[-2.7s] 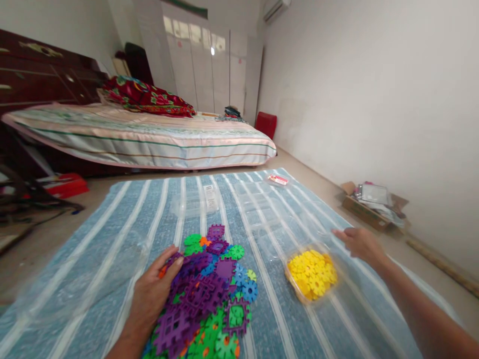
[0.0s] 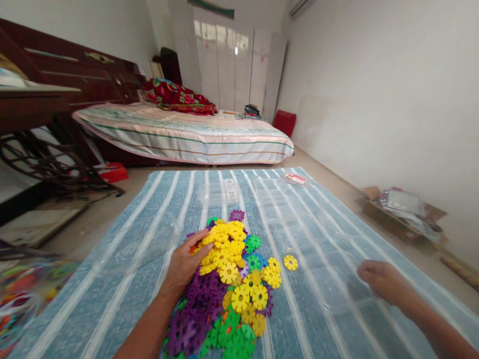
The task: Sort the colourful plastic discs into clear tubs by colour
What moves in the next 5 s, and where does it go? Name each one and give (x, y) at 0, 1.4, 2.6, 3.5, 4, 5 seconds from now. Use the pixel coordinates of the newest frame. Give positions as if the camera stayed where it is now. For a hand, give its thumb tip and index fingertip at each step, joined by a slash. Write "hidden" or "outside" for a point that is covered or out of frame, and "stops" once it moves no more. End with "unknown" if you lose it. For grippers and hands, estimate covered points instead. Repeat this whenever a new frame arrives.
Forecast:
clear plastic tub: (334, 277) (321, 262) stops
bunch of yellow plastic discs: (232, 259) (232, 254) (224, 273) hidden hidden hidden
left hand: (213, 244)/(209, 234) (226, 259)/(223, 237) outside/(192, 306) (227, 263)/(222, 236) (229, 247)/(221, 223) (240, 248)/(237, 250)
right hand: (359, 273)/(363, 282) (238, 297)/(245, 245) (222, 231)/(232, 219) (229, 234)/(222, 239) (232, 266)/(228, 250) (252, 277)/(250, 251)

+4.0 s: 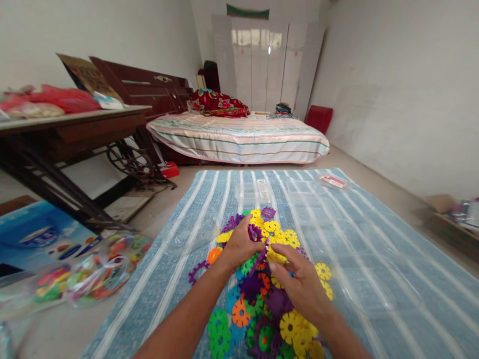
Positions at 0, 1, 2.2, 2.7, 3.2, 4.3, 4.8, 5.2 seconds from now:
pile of colourful plastic discs: (258, 289) (258, 286) (259, 284) (260, 292) (258, 289) (259, 278) (260, 283) (261, 285)
left hand: (264, 244)/(256, 220) (275, 246)/(271, 248) (256, 316)/(255, 264) (249, 261)/(251, 232) (227, 266)/(221, 249) (258, 292)/(254, 260) (232, 335)/(250, 308) (226, 341)/(242, 308)
right hand: (270, 262)/(265, 247) (285, 276)/(284, 251) (256, 250)/(254, 251) (267, 254)/(268, 237) (312, 341)/(309, 296) (267, 255)/(274, 226) (246, 258)/(250, 242) (264, 241)/(258, 239)

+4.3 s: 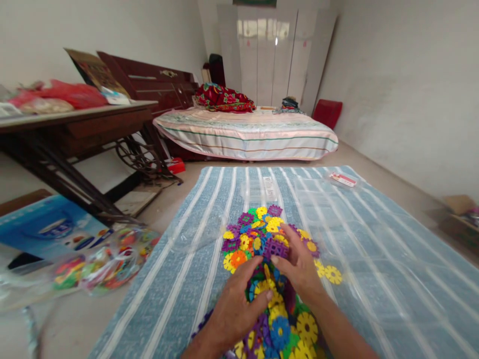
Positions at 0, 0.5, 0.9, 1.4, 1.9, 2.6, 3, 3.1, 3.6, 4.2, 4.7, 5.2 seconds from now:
pile of colourful plastic discs: (266, 279) (266, 283) (267, 285) (267, 285) (270, 288) (270, 284) (263, 287) (261, 287) (266, 288) (264, 277) (261, 261) (262, 258)
left hand: (264, 294)/(261, 260) (237, 335)/(257, 310) (232, 340)/(248, 309) (259, 340)/(258, 294) (253, 287)/(253, 258) (265, 231)/(254, 226) (272, 244)/(266, 239) (271, 246)/(266, 241) (240, 287)/(231, 260) (267, 311)/(258, 274) (254, 254)/(243, 241) (269, 227)/(262, 219)
right hand: (274, 256)/(281, 225) (252, 257)/(255, 241) (271, 240)/(264, 237) (285, 229)/(276, 211) (263, 240)/(256, 235) (315, 344)/(301, 316) (279, 297)/(285, 263) (279, 280)/(285, 251) (288, 242)/(288, 224) (272, 260)/(271, 248) (282, 255)/(285, 244) (285, 271)/(288, 257)

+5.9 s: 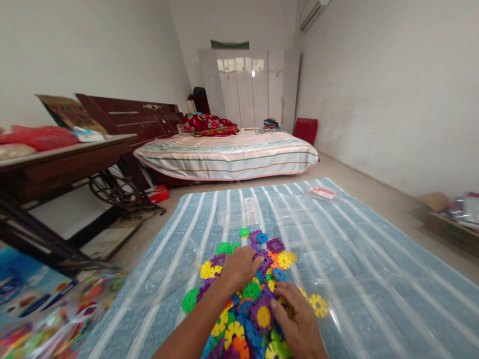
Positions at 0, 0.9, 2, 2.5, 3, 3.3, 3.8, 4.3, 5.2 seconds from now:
pile of colourful plastic discs: (247, 296) (244, 316) (247, 324) (249, 323) (250, 321) (250, 320) (248, 309) stops
clear plastic tub: (367, 302) (367, 302) (367, 302) (367, 302) (367, 302) (367, 302) (367, 302) (367, 302) (374, 310)
purple square plastic piece: hidden (265, 320) (279, 301) (281, 301) (283, 301) (278, 307) (386, 242) (370, 245) (358, 261)
left hand: (263, 257)/(257, 263) (257, 323)/(257, 298) (219, 311)/(213, 292) unknown
right hand: (275, 303)/(272, 296) (278, 313)/(272, 310) (285, 302)/(284, 315) (283, 303)/(286, 320) (284, 303)/(289, 322) (282, 303)/(279, 313) (387, 252)/(386, 249) (369, 254)/(370, 256) (361, 279)/(345, 263)

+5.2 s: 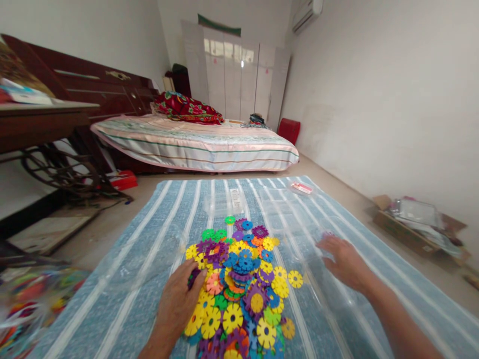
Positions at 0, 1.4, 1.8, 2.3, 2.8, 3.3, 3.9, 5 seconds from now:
clear plastic tub: (337, 279) (340, 290) stops
purple square plastic piece: hidden hidden hidden hidden hidden hidden (251, 312) (255, 325)
right hand: (329, 257)/(317, 246) (280, 236)/(289, 240) (278, 219)/(281, 219) (271, 213)/(275, 211) (276, 214)/(278, 210) (251, 337)/(252, 307) (251, 324)/(255, 288) (263, 331)/(252, 323)

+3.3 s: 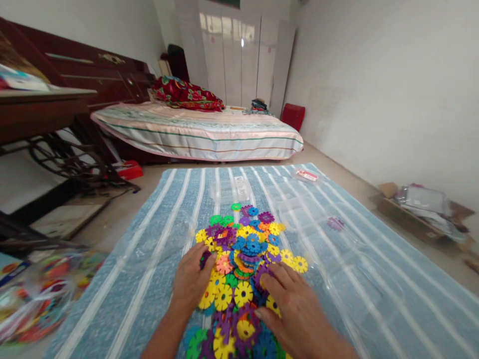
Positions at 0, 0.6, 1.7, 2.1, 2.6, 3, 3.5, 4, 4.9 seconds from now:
purple square plastic piece: hidden (258, 288) (263, 298) (298, 266) (358, 224) (343, 225) stops
purple square plastic frame: hidden hidden hidden hidden hidden hidden (246, 258) (298, 235) (363, 232)
right hand: (260, 309)/(260, 284) (259, 298)/(262, 267) (271, 304)/(261, 297) (304, 268)/(295, 260) (353, 222)/(358, 218) (273, 266)/(267, 267) (251, 260)/(250, 266) (308, 239)/(302, 237) (273, 264)/(274, 264)

